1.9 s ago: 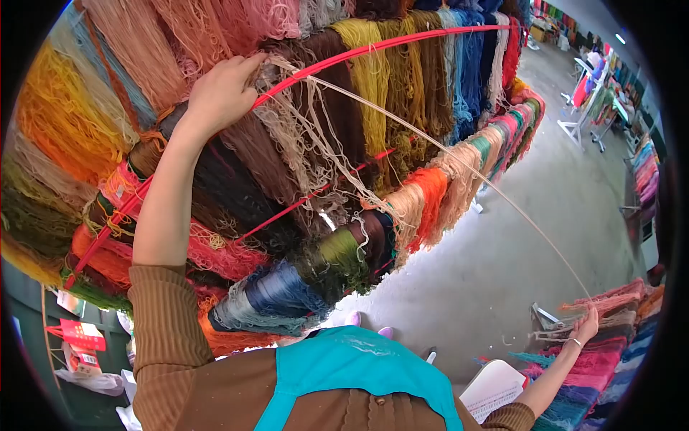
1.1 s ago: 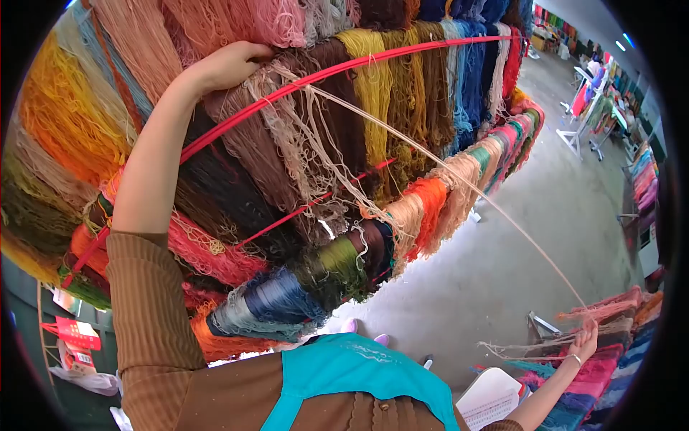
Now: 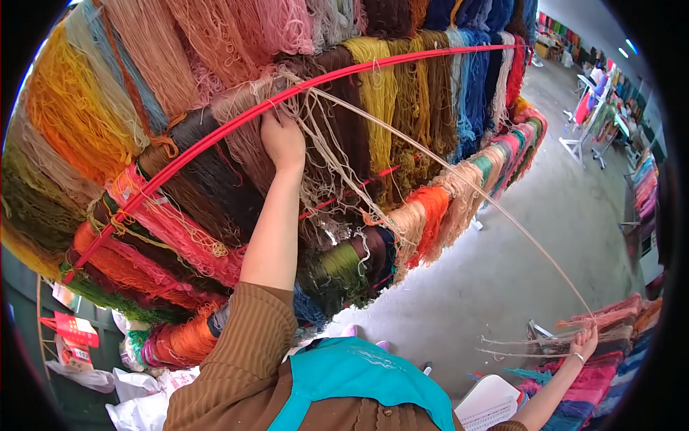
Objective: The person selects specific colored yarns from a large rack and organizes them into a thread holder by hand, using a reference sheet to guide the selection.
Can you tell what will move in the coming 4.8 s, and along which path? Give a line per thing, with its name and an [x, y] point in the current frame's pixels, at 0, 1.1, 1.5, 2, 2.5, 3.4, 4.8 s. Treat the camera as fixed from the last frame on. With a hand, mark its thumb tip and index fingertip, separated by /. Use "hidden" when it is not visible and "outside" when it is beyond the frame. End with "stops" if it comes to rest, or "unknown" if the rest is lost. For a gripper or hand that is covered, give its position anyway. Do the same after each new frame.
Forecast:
bunch of beige yarn strands: [511, 219] [504, 203] [508, 212] [533, 267] [555, 346] [543, 337] [543, 305]
left hand: [278, 106]/[276, 100] [296, 153]/[295, 142] [294, 164]/[295, 155] [296, 176]/[294, 172] [322, 199]/[330, 176] [480, 284]/[496, 274] [501, 288]/[494, 297]
right hand: [597, 326]/[595, 320] [602, 313]/[599, 311] [601, 327]/[601, 321] [591, 347]/[588, 343] [594, 328]/[590, 331] [568, 324]/[564, 331] [594, 320]/[587, 321]

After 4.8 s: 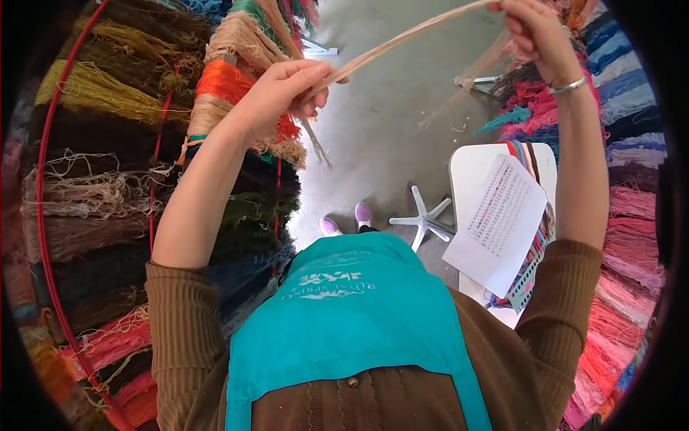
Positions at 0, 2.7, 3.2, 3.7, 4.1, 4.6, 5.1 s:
bunch of beige yarn strands: [409, 34] hidden hidden outside outside [317, 18] outside

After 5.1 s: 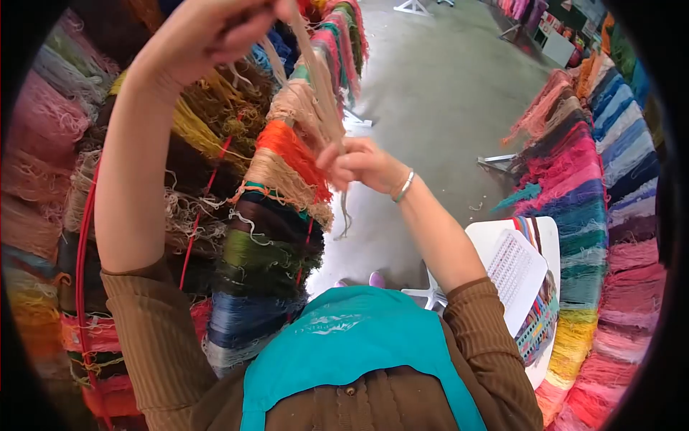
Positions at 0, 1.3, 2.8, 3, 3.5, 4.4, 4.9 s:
bunch of beige yarn strands: [321, 92] [463, 178] [376, 204] [371, 199] [371, 199] [376, 205] [373, 207]
left hand: outside/[285, 14] [382, 238]/[385, 248] [365, 188]/[387, 184] [371, 193]/[384, 185] [373, 197]/[380, 184] [364, 193]/[379, 193] [359, 189]/[381, 191]
right hand: [341, 160]/[324, 165] [533, 98]/[522, 91] [386, 198]/[382, 197] [382, 203]/[378, 201] stops

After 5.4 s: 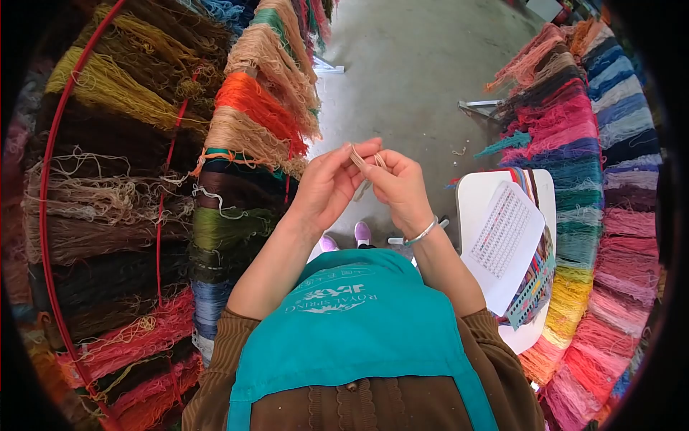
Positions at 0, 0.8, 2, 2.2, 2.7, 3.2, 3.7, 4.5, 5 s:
bunch of beige yarn strands: [362, 163] [362, 157] [345, 172] [299, 181] [214, 171] [170, 169] [325, 103] [493, 109] [467, 137]
right hand: [365, 164]/[363, 167] [371, 162]/[371, 163] [344, 172]/[339, 181] [323, 136]/[308, 145] [118, 156]/[117, 148] [138, 128]/[143, 128] [355, 46]/[361, 48] [530, 74]/[528, 70] [494, 98]/[486, 95]

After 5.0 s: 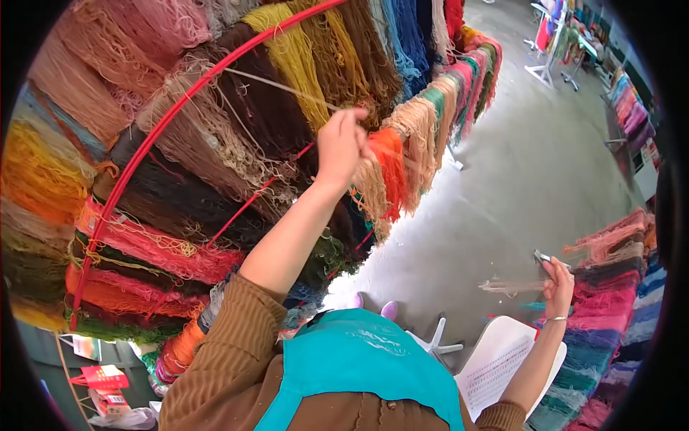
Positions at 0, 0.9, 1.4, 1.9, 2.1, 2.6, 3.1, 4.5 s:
bunch of beige yarn strands: [522, 286] [395, 156] [419, 177] [494, 217] [521, 247] [545, 258] [568, 280] [570, 356]
left hand: [351, 113]/[365, 115] [181, 64]/[190, 46] [187, 68]/[195, 52] [184, 68]/[197, 55] [184, 69]/[196, 58] [349, 104]/[362, 93] [554, 277]/[558, 266] [462, 304]/[448, 304]
right hand: [559, 265]/[556, 259] [352, 145]/[327, 144] [372, 173]/[350, 178] [590, 182]/[586, 200] [582, 195]/[580, 191] [576, 238]/[565, 241] [581, 281]/[562, 284] unknown

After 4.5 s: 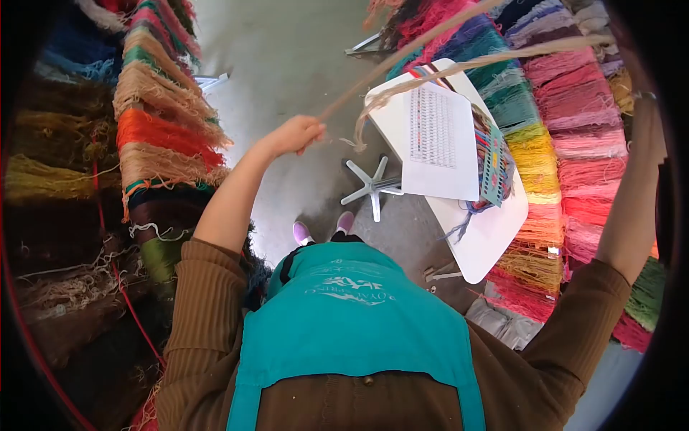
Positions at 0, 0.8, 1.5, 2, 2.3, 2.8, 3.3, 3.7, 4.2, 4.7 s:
bunch of beige yarn strands: [452, 24] [605, 210] [606, 323] [596, 327] [589, 315] [591, 313] [604, 304] [571, 291] [548, 253] [510, 197]
left hand: [325, 126]/[316, 141] [432, 132]/[423, 139] [548, 272]/[549, 265] [543, 316]/[543, 314] [542, 285]/[538, 289] [503, 267]/[501, 265] [594, 290]/[597, 284] [565, 280]/[557, 280] [550, 247]/[545, 244] [508, 191]/[503, 193]

